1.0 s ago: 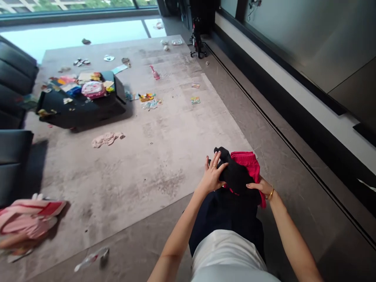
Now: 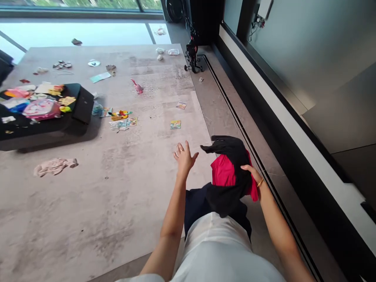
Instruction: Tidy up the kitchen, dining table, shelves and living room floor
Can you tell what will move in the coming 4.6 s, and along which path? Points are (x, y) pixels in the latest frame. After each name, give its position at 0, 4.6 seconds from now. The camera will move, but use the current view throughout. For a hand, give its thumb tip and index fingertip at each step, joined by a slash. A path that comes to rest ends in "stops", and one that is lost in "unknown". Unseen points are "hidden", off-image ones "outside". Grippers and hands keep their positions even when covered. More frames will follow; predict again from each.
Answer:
large clear bag with yellow zipper: (173, 52) (153, 26)
left hand: (198, 153)/(190, 142) (153, 26)/(154, 27)

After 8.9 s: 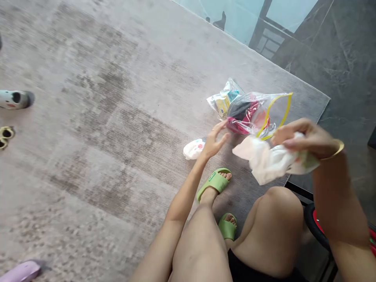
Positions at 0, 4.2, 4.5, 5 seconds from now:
small clear zip bag with blue items: (226, 99) (206, 137) (204, 138) (202, 142)
folded white diaper: (194, 149) (192, 139) (189, 138) (189, 143)
white patterned baby cloth: (273, 159) (227, 158) stops
left hand: (228, 135)/(226, 122) (209, 146)/(212, 141) (205, 125)/(206, 121) (205, 126)/(206, 130)
right hand: (276, 141)/(283, 148) (219, 143)/(221, 138) unknown

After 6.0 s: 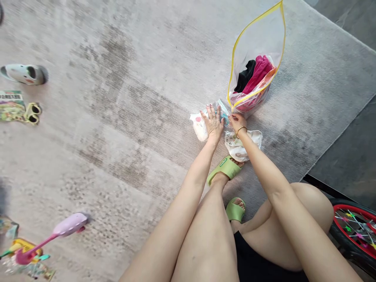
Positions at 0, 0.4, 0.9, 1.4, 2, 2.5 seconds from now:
small clear zip bag with blue items: (217, 119) (217, 117) (208, 113) (201, 107) stops
folded white diaper: (200, 126) (200, 125) (191, 124) (192, 114) stops
white patterned baby cloth: (242, 146) (242, 146) (242, 144) (250, 140) hidden hidden
left hand: (224, 118)/(221, 106) (225, 113)/(219, 103) (203, 103)/(192, 90) (241, 142)/(242, 134) unknown
right hand: (229, 115)/(228, 117) (234, 123)/(233, 126) (244, 145)/(244, 127) (258, 141)/(255, 136) unknown

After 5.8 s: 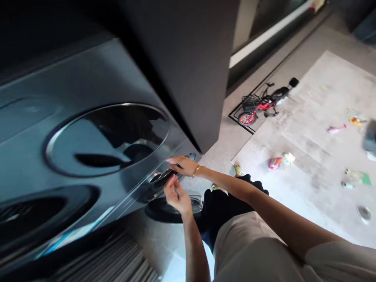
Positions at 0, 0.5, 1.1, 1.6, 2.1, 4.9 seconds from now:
grey child's clog: (348, 185) (348, 185) (348, 185) (348, 185) (348, 185) outside
left hand: (175, 181)/(174, 176) (266, 154)/(268, 155) (303, 144)/(303, 147) (331, 174)/(331, 177) unknown

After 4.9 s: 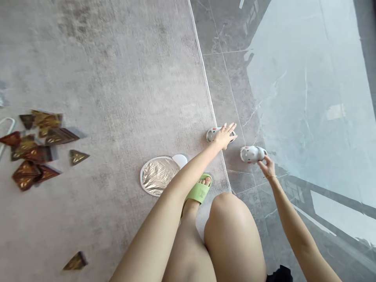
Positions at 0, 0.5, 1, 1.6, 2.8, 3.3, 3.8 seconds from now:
grey child's clog: (219, 135) (222, 135) (236, 125) stops
grey child's clog: (253, 154) (245, 148) (237, 140) (234, 143) stops
round white foldable fan: (161, 175) (161, 175) (153, 179) (157, 173) (201, 173) (189, 167) (188, 171)
left hand: (225, 143)/(237, 136) (213, 145)/(223, 136) (158, 169)/(146, 165) (129, 176)/(134, 174) (187, 196)/(192, 194) (187, 172)/(189, 163) (182, 172)/(184, 167)

